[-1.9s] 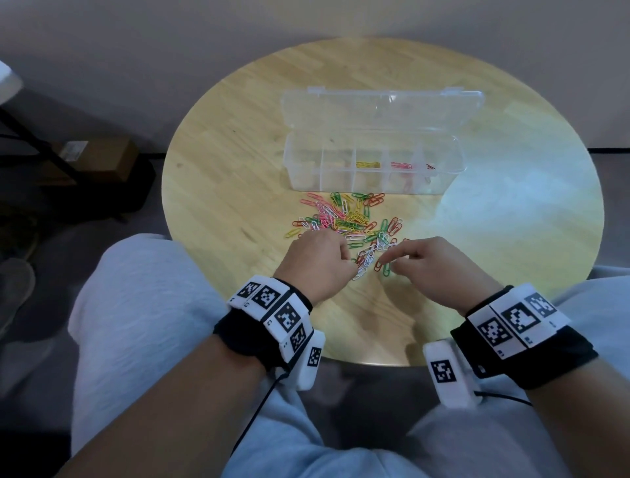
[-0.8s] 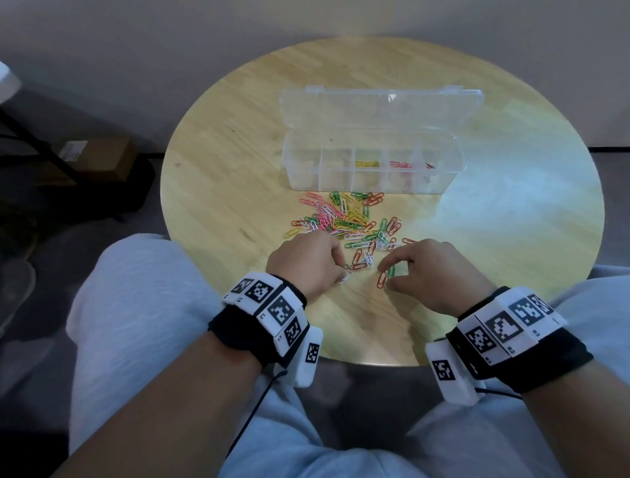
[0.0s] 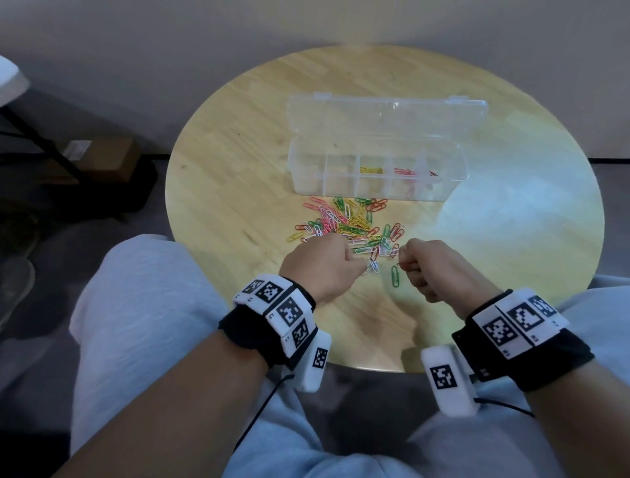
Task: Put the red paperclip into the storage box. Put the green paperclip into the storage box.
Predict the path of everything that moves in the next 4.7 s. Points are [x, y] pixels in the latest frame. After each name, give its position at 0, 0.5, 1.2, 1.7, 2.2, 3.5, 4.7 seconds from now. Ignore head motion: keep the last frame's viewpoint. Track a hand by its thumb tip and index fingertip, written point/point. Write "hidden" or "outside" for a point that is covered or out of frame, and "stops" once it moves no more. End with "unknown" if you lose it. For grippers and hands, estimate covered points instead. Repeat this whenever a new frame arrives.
left hand: [357, 258]/[346, 272] [331, 195]/[310, 214] [383, 222]/[398, 237] [459, 118]/[455, 135] [446, 124]/[455, 130] [345, 271]/[348, 263] [332, 238]/[349, 245]
right hand: [404, 256]/[421, 263] [396, 262]/[412, 264] [467, 143]/[466, 148] [499, 106]/[476, 126] [519, 164]/[498, 167] [399, 287]/[387, 272] [384, 260]/[388, 255]

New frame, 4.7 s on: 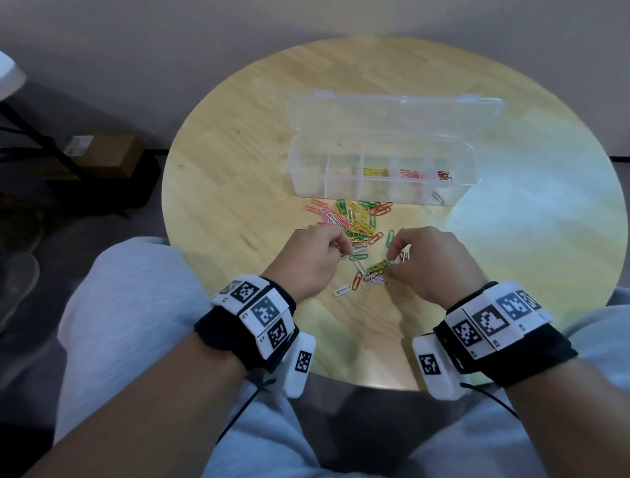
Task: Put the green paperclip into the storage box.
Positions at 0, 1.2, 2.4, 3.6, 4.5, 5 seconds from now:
left hand: [333, 246]/[351, 253] [343, 273]/[345, 274] [325, 256]/[350, 263] [342, 114]/[346, 128] [345, 263]/[351, 262] [298, 257]/[302, 247]
right hand: [387, 269]/[392, 265] [417, 233]/[422, 233] [404, 251]/[411, 263] [376, 118]/[367, 143] [391, 264]/[388, 264] [387, 269]/[372, 269]

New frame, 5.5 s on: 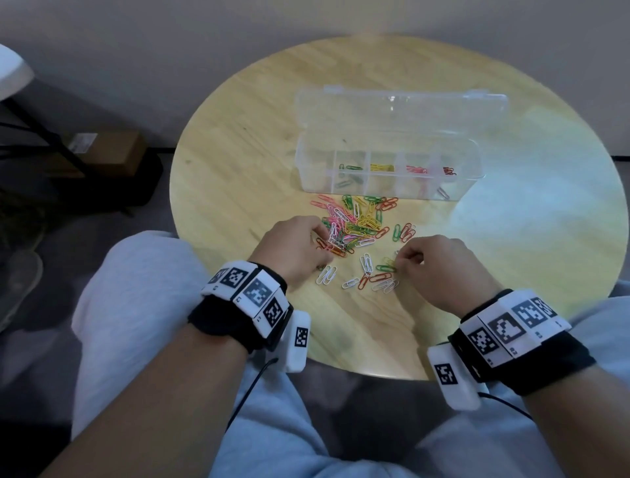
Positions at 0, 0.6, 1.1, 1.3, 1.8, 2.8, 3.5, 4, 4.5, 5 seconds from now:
green paperclip: [397, 233] [397, 233] [397, 233] [397, 233] [392, 235] [390, 259] hidden hidden [445, 231] hidden
green paperclip: hidden hidden hidden hidden hidden hidden hidden hidden [309, 189] [298, 179]
left hand: [332, 253]/[330, 240] [310, 259]/[321, 240] [311, 248]/[336, 238] [317, 262]/[322, 249] [318, 251]/[321, 259] [328, 217]/[316, 241] [335, 236]/[335, 236] [331, 199]/[317, 218] [316, 158]/[304, 190] [302, 150]/[297, 184]
right hand: [401, 260]/[396, 269] [394, 269]/[394, 273] [415, 235]/[405, 235] [430, 230]/[415, 238] [408, 248]/[385, 236] [400, 271]/[405, 273] [399, 273]/[402, 274] [418, 237]/[427, 252] [428, 227]/[440, 241] [423, 183]/[436, 196]

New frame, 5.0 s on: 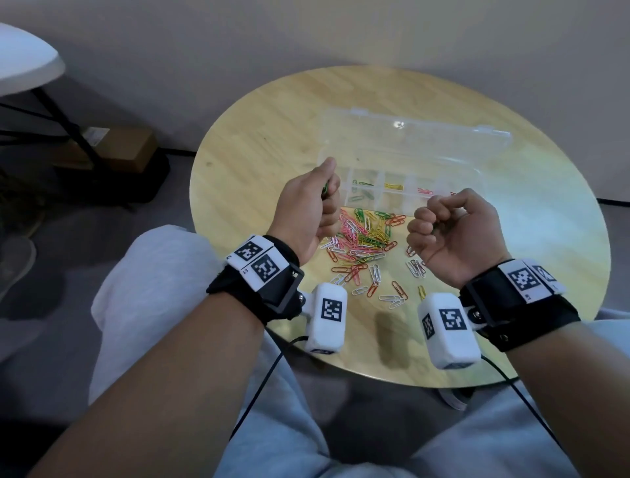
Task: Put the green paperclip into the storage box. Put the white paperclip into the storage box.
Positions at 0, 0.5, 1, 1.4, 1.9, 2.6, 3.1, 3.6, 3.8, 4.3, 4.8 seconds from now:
left hand: [331, 163]/[326, 193] [346, 195]/[340, 213] [351, 203]/[339, 217] [345, 202]/[344, 221] [348, 220]/[333, 234] [382, 136]/[379, 149] [349, 270]/[353, 268] [334, 274]/[345, 268] [339, 281]/[346, 269] [347, 275]/[351, 272] [363, 270]/[364, 288]
right hand: [439, 204]/[450, 216] [369, 258]/[369, 253] [383, 249]/[383, 253] [437, 212]/[452, 218] [390, 146]/[403, 151] [454, 154]/[419, 165] [428, 264]/[422, 269] [413, 288]/[407, 290] [408, 289]/[410, 285] [404, 295]/[411, 298] [419, 272]/[405, 262]

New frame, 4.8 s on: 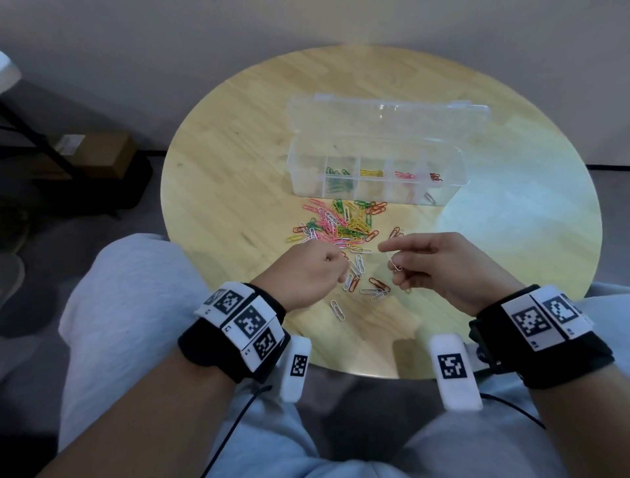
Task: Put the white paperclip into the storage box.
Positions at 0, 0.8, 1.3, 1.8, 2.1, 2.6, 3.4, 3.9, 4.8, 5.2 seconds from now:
white paperclip: [337, 310] [335, 305] hidden hidden hidden hidden hidden hidden hidden [289, 143]
white paperclip: [369, 292] [372, 294] [376, 292] [376, 292] [376, 292] [374, 292] [372, 295] [357, 244] [328, 151] hidden
left hand: [340, 264]/[342, 282] [335, 304]/[330, 304] [345, 289]/[329, 298] [326, 263]/[338, 269] [343, 265]/[340, 290] [346, 279]/[353, 273] [339, 298]/[330, 293] [336, 271]/[324, 281] [290, 164]/[290, 179] [298, 110]/[303, 122]
right hand: [397, 261]/[383, 252] [378, 298]/[380, 294] [392, 269]/[401, 271] [421, 273]/[409, 257] [389, 265]/[382, 278] [377, 295]/[375, 289] [377, 297]/[381, 296] [375, 285]/[387, 296] [303, 117]/[312, 132] [344, 104]/[343, 126]

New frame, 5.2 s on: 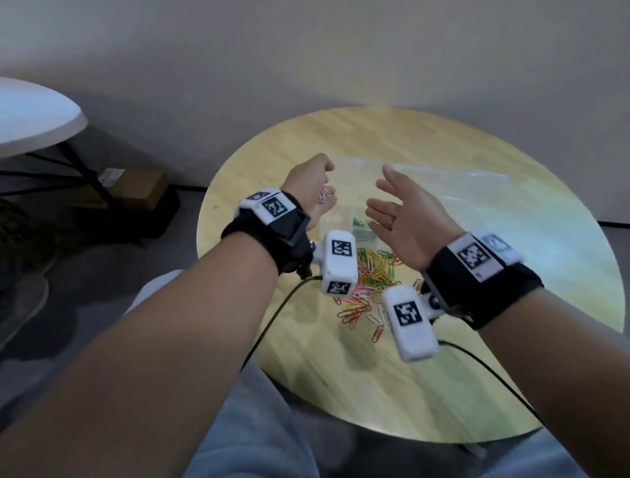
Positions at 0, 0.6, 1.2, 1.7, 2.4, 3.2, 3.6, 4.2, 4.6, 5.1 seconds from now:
white paperclip: hidden [386, 313] [386, 313] [386, 313] [386, 313] [391, 328] [391, 334] [441, 299] hidden hidden
left hand: [333, 170]/[335, 179] [362, 282]/[369, 282] [374, 321]/[384, 317] [374, 324]/[384, 318] [321, 272]/[330, 286] [332, 284]/[327, 293] [315, 259]/[315, 272] [351, 246]/[323, 270] [344, 246]/[338, 278] [353, 267]/[332, 288]
right hand: [377, 169]/[372, 184] [433, 297]/[426, 299] [436, 317]/[422, 319] [431, 331]/[436, 334] [414, 297]/[410, 310] [395, 331]/[397, 331] [391, 339]/[401, 339] [432, 293]/[449, 303] [418, 283]/[407, 289] [394, 302]/[404, 305]

